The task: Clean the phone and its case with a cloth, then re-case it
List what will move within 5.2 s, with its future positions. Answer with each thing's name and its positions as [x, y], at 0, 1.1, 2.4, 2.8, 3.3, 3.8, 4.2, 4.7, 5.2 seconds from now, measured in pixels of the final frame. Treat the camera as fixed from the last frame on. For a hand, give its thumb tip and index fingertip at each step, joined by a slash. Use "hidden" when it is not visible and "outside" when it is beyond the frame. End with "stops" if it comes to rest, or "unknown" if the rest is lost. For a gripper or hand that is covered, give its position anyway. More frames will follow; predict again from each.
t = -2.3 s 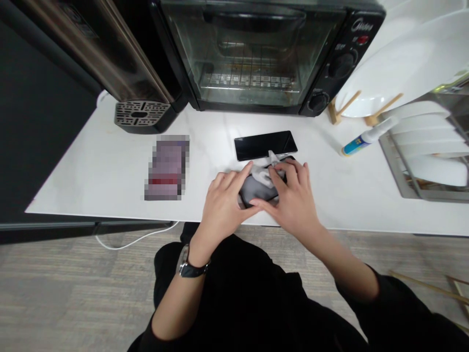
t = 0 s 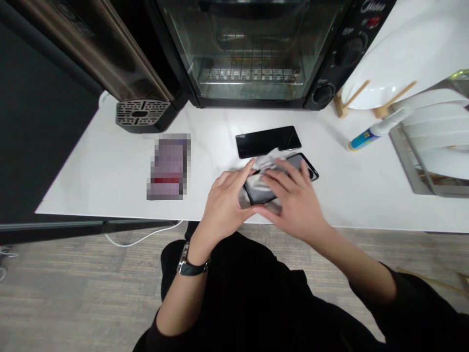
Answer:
white cleaning cloth: [267, 171] [277, 171] [258, 190] [299, 179] [271, 196] [263, 197] [259, 194] [255, 191] [303, 180]
right hand: [251, 209]/[259, 179] [268, 203]/[272, 171] [265, 227]/[251, 203] [304, 203]/[291, 187] [279, 212]/[266, 197] [268, 227]/[256, 199] [265, 227]/[250, 201] [251, 225]/[244, 190] [304, 198]/[300, 179]

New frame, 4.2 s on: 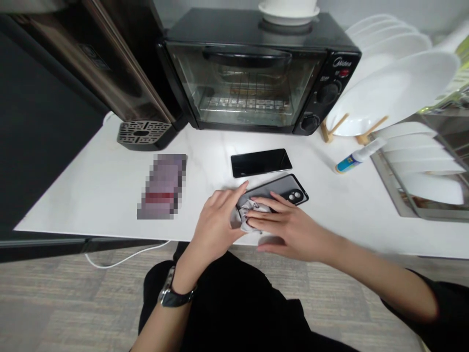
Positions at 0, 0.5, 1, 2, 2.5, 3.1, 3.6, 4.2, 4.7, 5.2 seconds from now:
translucent phone case with black rim: [272, 198] [272, 198] [271, 199] [263, 149] [256, 152] [257, 150] [257, 152] [257, 151] [257, 150] [274, 178]
white cleaning cloth: [252, 214] [248, 210] [295, 201] [272, 192] [255, 188] [246, 188] [254, 188] [264, 194] [256, 189] [275, 156]
left hand: [247, 222]/[250, 182] [252, 224]/[250, 183] [256, 223]/[252, 188] [247, 102]/[272, 120] [234, 119]/[263, 118] [234, 118]/[262, 115] [235, 121]/[264, 117] [235, 118]/[266, 112] [235, 118]/[263, 112] [267, 132]/[285, 133]
right hand: [257, 249]/[243, 222] [243, 247]/[238, 209] [296, 219]/[292, 199] [258, 200]/[262, 192] [260, 187]/[254, 187] [262, 188]/[254, 190] [265, 187]/[262, 191] [269, 178]/[271, 189] [273, 187]/[252, 189] [269, 194]/[264, 149]

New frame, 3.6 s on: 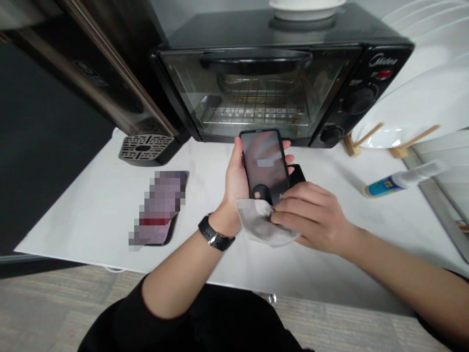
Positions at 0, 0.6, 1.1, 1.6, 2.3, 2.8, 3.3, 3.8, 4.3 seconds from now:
translucent phone case with black rim: [266, 172] [267, 172] [266, 170] [287, 206] [279, 190] [286, 203] [268, 180] [272, 185] [288, 200]
white cleaning cloth: [262, 221] [274, 229] [264, 223] [289, 183] [270, 223] [292, 177] [288, 213] [273, 215] [294, 183]
left hand: [240, 138]/[275, 131] [240, 134]/[278, 126] [240, 135]/[275, 125] [279, 150]/[301, 149] [266, 150]/[299, 144] [272, 148]/[292, 143] [249, 136]/[278, 128] [251, 144]/[276, 136] [274, 147]/[297, 140]
right hand: [276, 223]/[272, 224] [282, 210]/[283, 221] [286, 221]/[260, 224] [282, 237]/[275, 171] [271, 269]/[266, 226] [286, 195]/[291, 162] [279, 243]/[287, 219] [277, 267]/[256, 226] [292, 190]/[294, 163]

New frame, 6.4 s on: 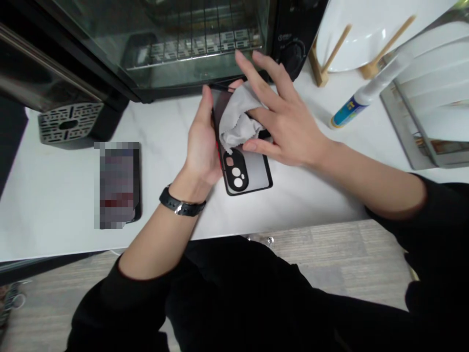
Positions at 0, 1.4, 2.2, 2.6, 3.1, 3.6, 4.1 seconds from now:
translucent phone case with black rim: [241, 143] [237, 162] [238, 190] [241, 189] [241, 189] [242, 189] [235, 192]
white cleaning cloth: [240, 121] [316, 66] [225, 192] [223, 194] [218, 202] [238, 180] [257, 168]
left hand: [211, 81]/[251, 79] [263, 161]/[241, 121] [235, 219]/[199, 173] [231, 217]/[199, 171] [225, 216]/[196, 172] [227, 220]/[204, 178] [231, 221]/[191, 174]
right hand: [236, 156]/[241, 125] [296, 85]/[275, 87] [221, 251]/[212, 202] [204, 258]/[211, 195] [198, 273]/[206, 205] [218, 235]/[227, 193] [243, 211]/[247, 183]

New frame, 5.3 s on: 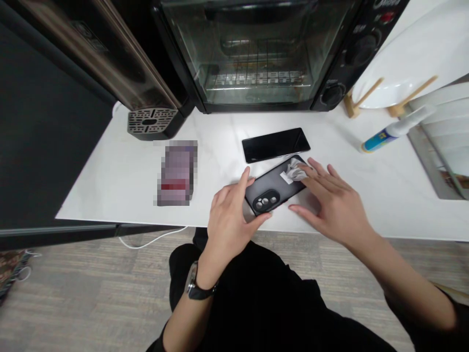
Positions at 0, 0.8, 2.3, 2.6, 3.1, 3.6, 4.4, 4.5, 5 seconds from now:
translucent phone case with black rim: [277, 185] [281, 185] [294, 202] [291, 203] [293, 203] [294, 201] [291, 197] [291, 198] [294, 202]
white cleaning cloth: [297, 172] [272, 180] [265, 207] [316, 203] [293, 208] [271, 216] [277, 210] [292, 207] [301, 198]
left hand: [267, 213]/[251, 167] [266, 211]/[250, 168] [278, 226]/[267, 184] [276, 227]/[264, 181] [273, 225]/[271, 174] [269, 216]/[270, 176] [267, 213]/[266, 176] [272, 216]/[267, 175] [271, 220]/[267, 172]
right hand: [286, 208]/[291, 179] [265, 214]/[266, 190] [275, 227]/[262, 212] [322, 213]/[317, 206] [295, 239]/[287, 206] [272, 244]/[263, 212] [279, 232]/[271, 207] [296, 222]/[286, 202] [317, 186]/[314, 180]

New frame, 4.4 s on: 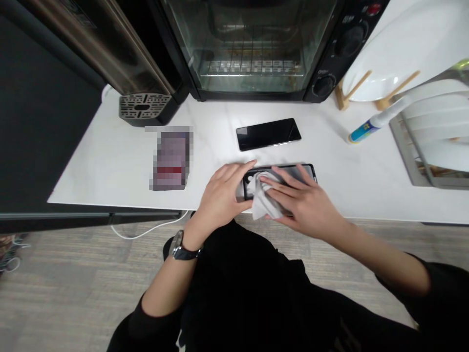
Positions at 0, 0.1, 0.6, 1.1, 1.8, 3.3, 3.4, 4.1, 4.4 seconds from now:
white cleaning cloth: [267, 196] [281, 193] [288, 183] [266, 190] [273, 195] [267, 195] [275, 196] [299, 174] [261, 180]
left hand: [257, 199]/[257, 163] [262, 202]/[258, 163] [261, 206]/[257, 159] [264, 208]/[257, 158] [268, 207]/[258, 157] [266, 205]/[258, 154] [266, 205]/[258, 154] [261, 201]/[253, 151] [263, 204]/[262, 164]
right hand: [268, 216]/[261, 193] [284, 207]/[275, 189] [303, 172]/[300, 167] [271, 194]/[253, 186] [270, 187]/[262, 187] [260, 183]/[257, 185] [267, 183]/[263, 185] [299, 199]/[287, 174] [276, 203]/[251, 193]

